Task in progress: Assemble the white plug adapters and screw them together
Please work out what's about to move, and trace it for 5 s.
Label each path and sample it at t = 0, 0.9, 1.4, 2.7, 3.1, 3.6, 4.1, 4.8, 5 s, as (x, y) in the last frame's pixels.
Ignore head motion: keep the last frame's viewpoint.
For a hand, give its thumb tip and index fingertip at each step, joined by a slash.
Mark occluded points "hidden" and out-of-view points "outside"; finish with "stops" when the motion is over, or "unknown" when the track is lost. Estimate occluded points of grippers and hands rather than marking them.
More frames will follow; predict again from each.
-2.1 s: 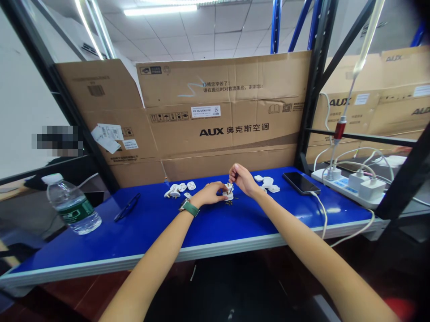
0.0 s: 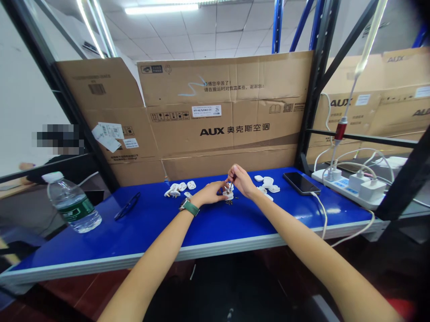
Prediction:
white plug adapter: (228, 194) (229, 195) (228, 194) (228, 194) (228, 195) (228, 195) (228, 195) (218, 188) (216, 186)
left hand: (228, 199)/(229, 189) (228, 199)/(229, 191) (228, 198)/(228, 192) (226, 198)/(229, 193) (226, 198)/(229, 192) (226, 197)/(229, 193) (226, 198)/(229, 193) (223, 193)/(225, 186) (220, 189)/(221, 180)
right hand: (234, 166)/(236, 174) (230, 171)/(230, 173) (226, 175)/(225, 171) (226, 177)/(223, 170) (228, 174)/(224, 166) (229, 174)/(224, 166) (227, 175)/(225, 172) (244, 163)/(241, 160) (246, 168)/(240, 167)

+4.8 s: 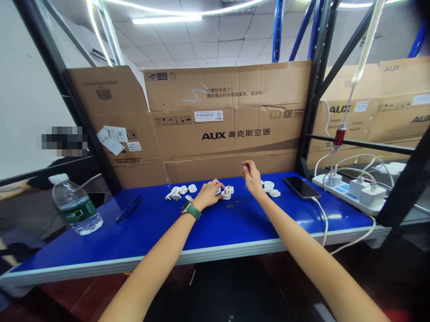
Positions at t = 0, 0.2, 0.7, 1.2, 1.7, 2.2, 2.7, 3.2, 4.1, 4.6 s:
white plug base with pins: (192, 189) (192, 189) (196, 191) (200, 194) (203, 196) (203, 194) (206, 184) (219, 188) stops
white plug cover: hidden hidden hidden (251, 184) (245, 187) (234, 176) (236, 172) (229, 178) (226, 191) (226, 189)
left hand: (223, 197)/(225, 190) (220, 193)/(221, 184) (200, 193)/(200, 191) (193, 192)/(196, 190) (206, 192)/(210, 188) (202, 202)/(205, 190) (208, 188)/(208, 184) (222, 194)/(224, 184) (224, 202)/(225, 193) (226, 198)/(226, 192)
right hand: (245, 167)/(241, 164) (246, 172)/(241, 171) (259, 186)/(255, 182) (253, 187)/(250, 183) (245, 191)/(242, 184) (235, 176)/(231, 173) (240, 172)/(233, 166) (231, 184)/(229, 171) (227, 195)/(219, 189) (228, 192)/(219, 186)

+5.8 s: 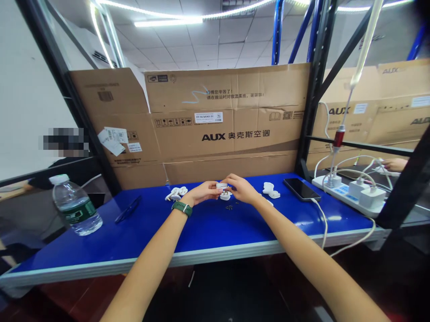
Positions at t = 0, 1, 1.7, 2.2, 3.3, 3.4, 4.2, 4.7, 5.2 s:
white plug base with pins: (221, 188) (221, 187) (220, 185) (220, 184) (217, 198) (216, 203) (220, 207) stops
white plug cover: (222, 185) (221, 184) (222, 184) (221, 187) (217, 202) (216, 207) (220, 211) stops
left hand: (225, 192)/(226, 190) (224, 192)/(226, 187) (223, 191)/(225, 185) (221, 189)/(225, 185) (222, 196)/(217, 200) (222, 201)/(215, 204) (219, 207)/(222, 201) (219, 214)/(222, 205) (220, 214)/(221, 205)
right hand: (227, 189)/(221, 185) (224, 188)/(222, 184) (224, 186)/(224, 184) (225, 187)/(222, 183) (233, 198)/(232, 196) (238, 203)/(236, 200) (227, 197)/(225, 197) (223, 206)/(221, 206) (223, 206)/(221, 206)

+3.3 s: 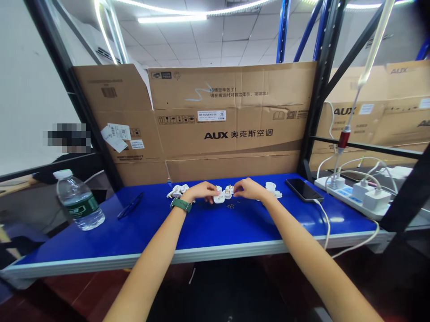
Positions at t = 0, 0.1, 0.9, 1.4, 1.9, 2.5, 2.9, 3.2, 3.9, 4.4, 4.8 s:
white plug base with pins: (219, 197) (218, 202) (222, 205) stops
white plug cover: (219, 200) (218, 205) (222, 209) (223, 209) stops
left hand: (224, 195)/(219, 198) (223, 200)/(217, 202) (221, 206)/(223, 200) (221, 212)/(223, 203) (221, 213)/(223, 204) (221, 213)/(223, 203) (221, 213)/(223, 203) (221, 212)/(225, 204) stops
right hand: (235, 196)/(234, 195) (239, 202)/(238, 199) (229, 195)/(226, 195) (224, 205)/(223, 205) (224, 205)/(222, 205) (225, 205)/(222, 205) (225, 205)/(222, 205) (225, 187)/(228, 192) (237, 169)/(242, 187) stops

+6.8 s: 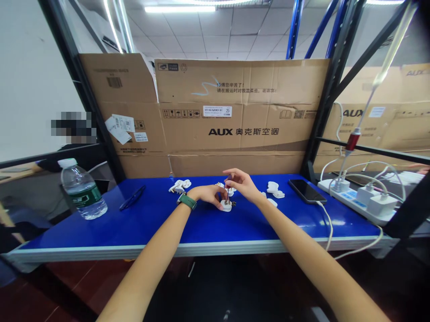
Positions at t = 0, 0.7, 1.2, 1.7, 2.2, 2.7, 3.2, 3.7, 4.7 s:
white plug base with pins: (226, 205) (226, 204) (226, 204) (226, 204) (225, 205) (219, 191) stops
white plug cover: (226, 208) (226, 209) (226, 209) (226, 209) (225, 208) (219, 195) stops
white plug base with pins: (187, 184) (187, 184) (187, 184) (187, 184) (187, 184) (187, 184) hidden hidden (219, 185)
white plug cover: (263, 194) (263, 194) (263, 194) (263, 194) (263, 194) hidden hidden hidden (254, 195)
left hand: (222, 212)/(228, 203) (222, 211)/(227, 203) (222, 211)/(227, 203) (222, 211)/(227, 203) (221, 211)/(224, 203) (221, 198)/(216, 191) (201, 189)/(194, 190) (200, 202)/(195, 197) (224, 192)/(222, 183)
right hand: (226, 183)/(224, 174) (227, 181)/(224, 176) (226, 182)/(224, 176) (228, 182)/(223, 178) (228, 180)/(224, 175) (233, 176)/(231, 181) (235, 200)/(234, 200) (236, 202)/(234, 202) (249, 195)/(252, 190)

